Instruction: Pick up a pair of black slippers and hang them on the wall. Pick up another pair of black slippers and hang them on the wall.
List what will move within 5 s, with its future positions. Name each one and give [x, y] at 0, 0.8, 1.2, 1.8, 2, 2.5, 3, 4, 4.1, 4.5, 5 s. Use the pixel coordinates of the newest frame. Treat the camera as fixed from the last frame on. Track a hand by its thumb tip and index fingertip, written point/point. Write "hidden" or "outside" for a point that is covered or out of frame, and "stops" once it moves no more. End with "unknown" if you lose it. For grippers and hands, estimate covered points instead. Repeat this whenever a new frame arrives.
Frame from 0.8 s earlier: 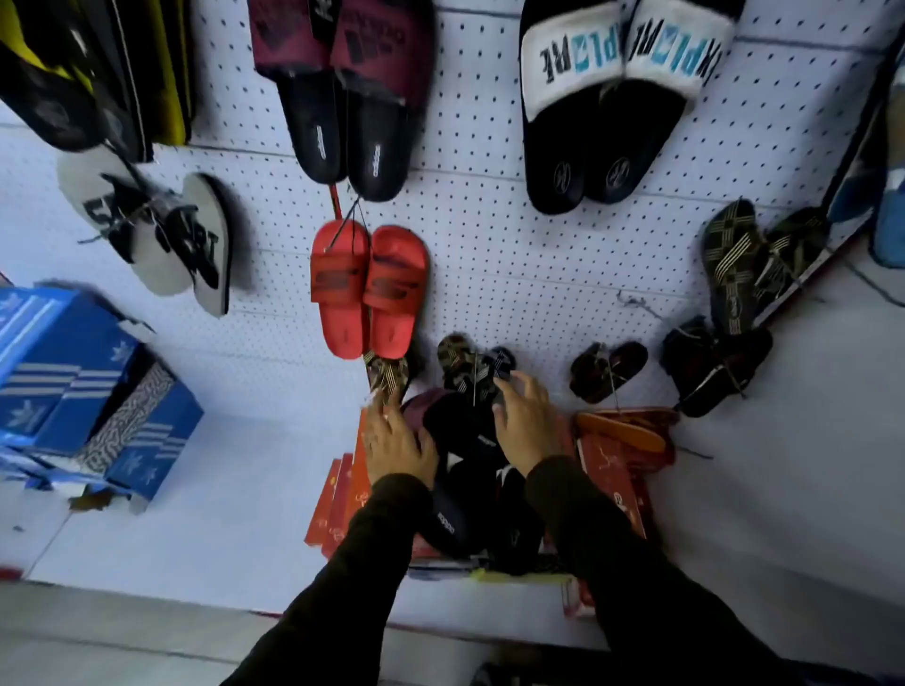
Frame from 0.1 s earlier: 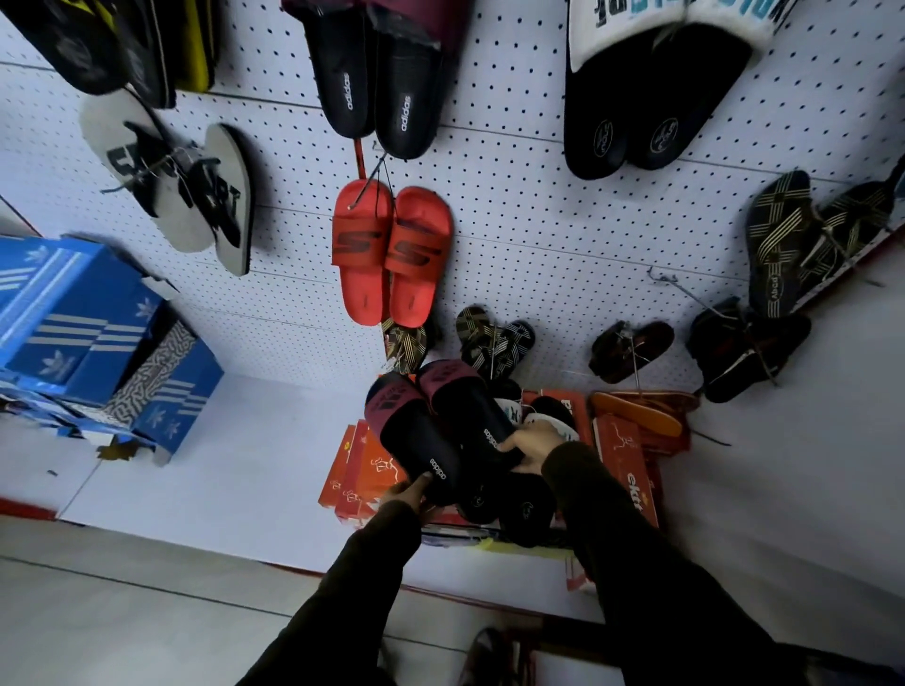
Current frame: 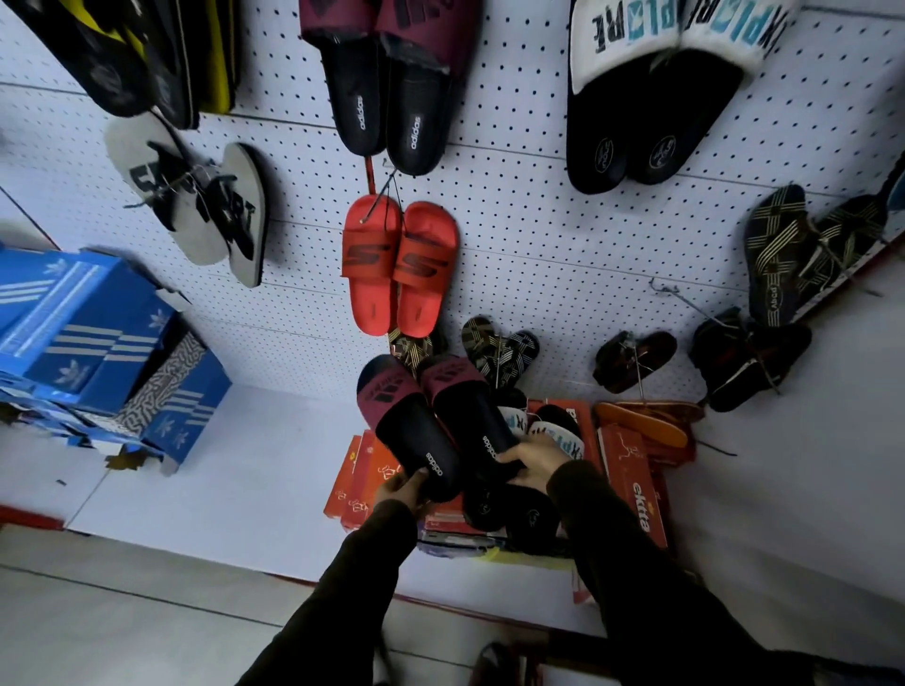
black slippers with maroon Adidas straps: [438, 421] [371, 130] outside [361, 61] stops
black slippers with white Explore straps: [526, 478] [526, 478] [526, 478] [526, 478] [526, 478] [522, 456] [528, 458] [682, 187] [717, 129] outside [709, 62]
left hand: [428, 474]/[422, 477] [318, 233]/[314, 216] [267, 77]/[264, 59] [316, 165]/[306, 157] [346, 212]/[352, 227] [456, 444]/[451, 450] [484, 487]/[473, 490] [554, 281]/[539, 259] [568, 241]/[551, 217] [615, 108]/[590, 96] [605, 139]/[573, 91]
right hand: [497, 465]/[492, 444] [428, 251]/[455, 220] [399, 111]/[426, 82] [399, 188]/[424, 164] [428, 242]/[446, 223] [545, 474]/[568, 467] [545, 530]/[546, 520] [682, 316]/[711, 275] [713, 278]/[745, 233] [772, 172]/[807, 127] [756, 160]/[809, 111]

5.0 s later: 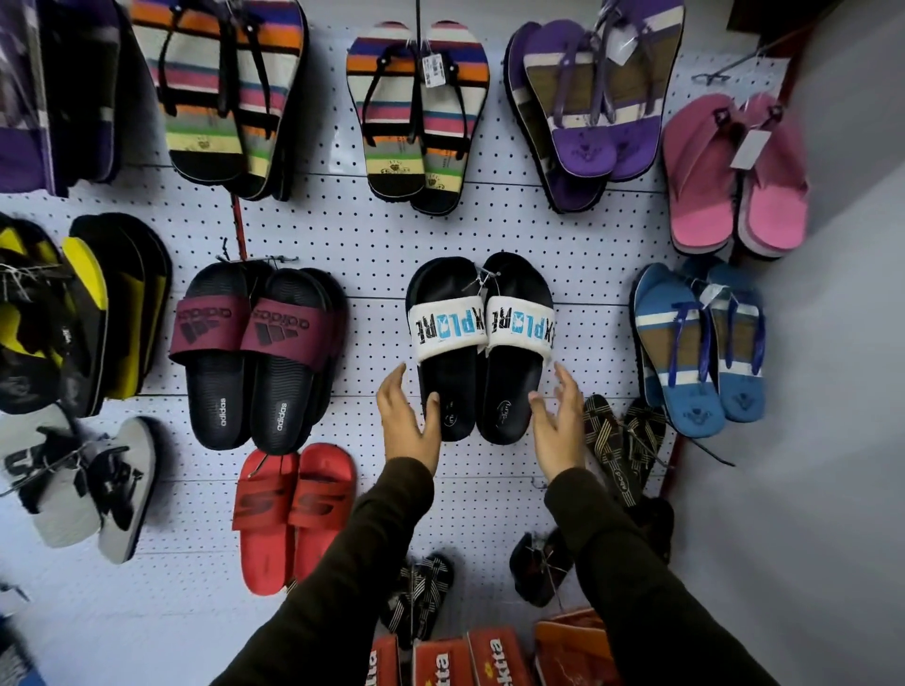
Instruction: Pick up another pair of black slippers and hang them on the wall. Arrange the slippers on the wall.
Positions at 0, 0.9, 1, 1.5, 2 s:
black slippers with white Explore straps: [479, 348] [476, 339] [474, 340] [464, 337] [464, 337]
left hand: [432, 394]/[406, 366] [422, 354]/[416, 310] [383, 350]/[374, 305] [219, 371]/[208, 326] [226, 368]/[213, 324]
right hand: [533, 395]/[553, 364] [473, 346]/[486, 315] [433, 345]/[444, 314] [253, 374]/[264, 327] [259, 365]/[273, 324]

